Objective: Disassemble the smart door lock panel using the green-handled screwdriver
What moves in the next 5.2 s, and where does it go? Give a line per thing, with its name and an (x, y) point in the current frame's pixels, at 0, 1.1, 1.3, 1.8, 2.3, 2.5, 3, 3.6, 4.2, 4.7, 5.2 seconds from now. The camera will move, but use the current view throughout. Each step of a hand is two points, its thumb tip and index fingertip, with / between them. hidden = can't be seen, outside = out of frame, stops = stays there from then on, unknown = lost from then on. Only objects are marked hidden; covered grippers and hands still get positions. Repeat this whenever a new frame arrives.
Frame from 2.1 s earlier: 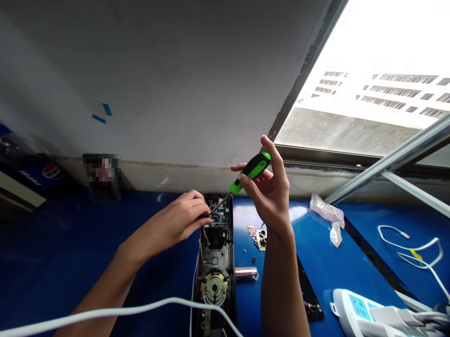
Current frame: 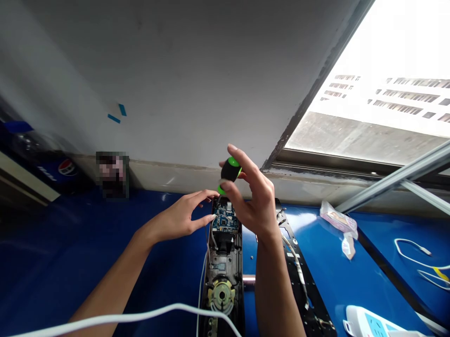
green and black screwdriver: (228, 175) (231, 183) (230, 183) (232, 183) (231, 182) (233, 184) (228, 182) (227, 187) (237, 184) (279, 206) (265, 222)
left hand: (215, 216)/(220, 198) (216, 216)/(224, 197) (216, 216)/(223, 199) (216, 215)/(224, 198) (217, 216)/(224, 200) (216, 215)/(223, 198) (216, 215)/(223, 198) (217, 213)/(225, 196) (218, 212)/(224, 196) (220, 209)/(227, 198) (240, 238)/(250, 238)
right hand: (226, 183)/(227, 150) (236, 182)/(231, 161) (232, 182)/(229, 162) (236, 181)/(230, 164) (242, 181)/(230, 157) (228, 185)/(230, 164) (231, 185)/(223, 162) (225, 195)/(223, 172) (232, 192)/(236, 167) (273, 204)/(287, 178) (258, 226)/(261, 212)

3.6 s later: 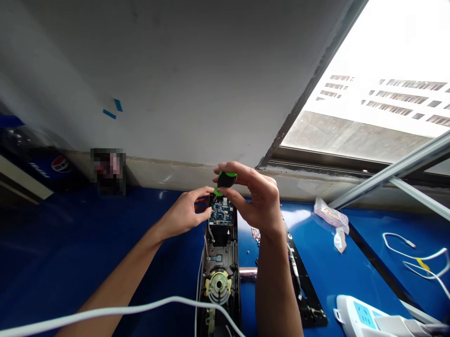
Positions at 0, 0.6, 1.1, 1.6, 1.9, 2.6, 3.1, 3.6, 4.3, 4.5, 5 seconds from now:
green and black screwdriver: (224, 182) (234, 179) (274, 199) (261, 217) (264, 214) (273, 189) (275, 187) (275, 187) (272, 181) (275, 178) (282, 182)
left hand: (214, 209)/(222, 192) (215, 207)/(221, 192) (217, 204)/(224, 194) (237, 233)/(247, 232) (229, 225)/(240, 224) (230, 219)/(235, 214) (231, 219)/(227, 216) (231, 219)/(230, 218) (228, 216)/(238, 204) (228, 217)/(239, 201) (231, 222)/(233, 199)
right hand: (222, 189)/(220, 166) (229, 187)/(233, 162) (268, 197)/(282, 172) (254, 221)/(258, 207) (258, 213)/(257, 192) (281, 177)/(298, 162) (285, 175)/(303, 161) (284, 176)/(303, 162) (278, 176)/(293, 147) (274, 178)/(299, 144) (274, 186)/(306, 154)

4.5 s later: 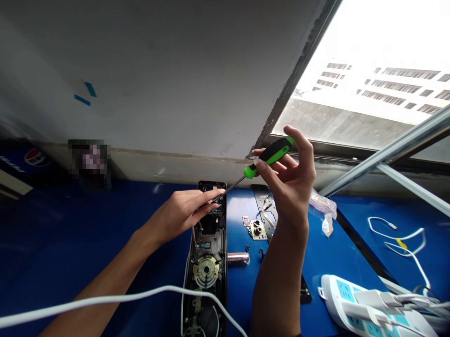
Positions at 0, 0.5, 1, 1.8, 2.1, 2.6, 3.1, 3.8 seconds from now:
green and black screwdriver: (259, 164) (263, 167) (239, 179) (238, 181) (240, 180) (240, 176) (237, 175) (241, 178)
left hand: (214, 207)/(225, 190) (217, 211)/(219, 188) (219, 223)/(222, 202) stops
right hand: (257, 165)/(282, 128) (255, 172)/(286, 136) (234, 187)/(237, 156) (239, 174)/(233, 158) (238, 178)/(236, 161) (251, 169)/(241, 149) (243, 171)/(235, 151) (247, 175)/(239, 154)

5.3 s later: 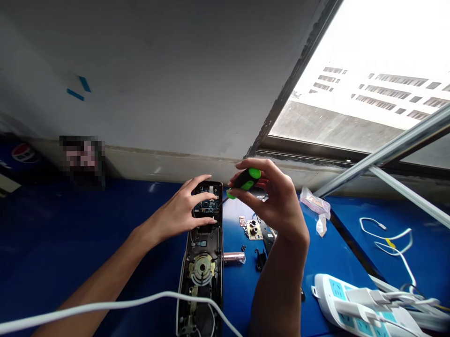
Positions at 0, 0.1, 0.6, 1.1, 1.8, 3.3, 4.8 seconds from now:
green and black screwdriver: (240, 184) (238, 185) (238, 180) (266, 179) (249, 194) (261, 168) (245, 162)
left hand: (215, 221)/(217, 199) (215, 221)/(218, 199) (214, 220)/(217, 199) (214, 223)/(221, 201) (224, 223)/(233, 217) (212, 203)/(218, 196) (215, 207)/(217, 193)
right hand: (233, 194)/(236, 169) (232, 197)/(234, 172) (232, 192)/(234, 166) (257, 182)/(271, 154) (243, 198)/(246, 185) (256, 162)/(280, 143) (235, 171)/(250, 135)

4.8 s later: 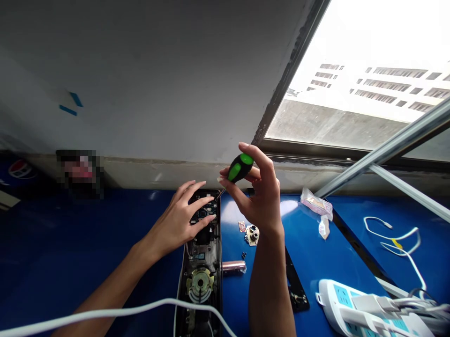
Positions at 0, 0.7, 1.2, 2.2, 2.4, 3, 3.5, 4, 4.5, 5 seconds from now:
green and black screwdriver: (236, 172) (231, 175) (233, 177) (231, 181) (228, 179) (230, 180) (230, 177) (244, 180) (261, 201) (248, 204)
left hand: (212, 216)/(214, 200) (212, 216)/(216, 199) (212, 216)/(215, 200) (212, 215)/(214, 201) (212, 215)/(214, 201) (212, 216)/(214, 202) (212, 215)/(215, 202) (213, 216)/(216, 200) (231, 241)/(236, 231) (228, 238)/(233, 229)
right hand: (227, 181)/(238, 146) (238, 174)/(235, 147) (241, 173)/(237, 153) (230, 179)/(232, 163) (239, 177)/(223, 155) (227, 177)/(223, 161) (223, 180)/(222, 157) (244, 175)/(255, 152) (254, 195)/(257, 187) (239, 198)/(241, 191)

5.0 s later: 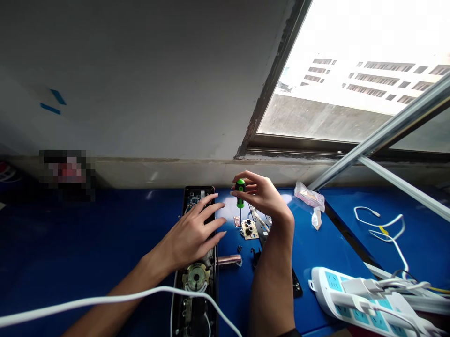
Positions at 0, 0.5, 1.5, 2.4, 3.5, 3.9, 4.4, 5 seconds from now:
green and black screwdriver: (240, 198) (240, 192) (228, 174) (224, 177) (219, 171) (194, 180) (178, 189) (172, 191)
left hand: (221, 232)/(227, 224) (213, 222)/(221, 213) (196, 213)/(195, 210) (197, 217)/(193, 219) (197, 218)/(196, 204) (183, 217)/(182, 213) (182, 215)/(185, 212) (186, 208)/(191, 187)
right hand: (232, 193)/(234, 186) (235, 185)/(237, 173) (235, 157)/(249, 146) (228, 161)/(240, 145) (214, 182)/(237, 136) (193, 194)/(189, 158) (171, 202)/(162, 172) (185, 186)/(162, 167)

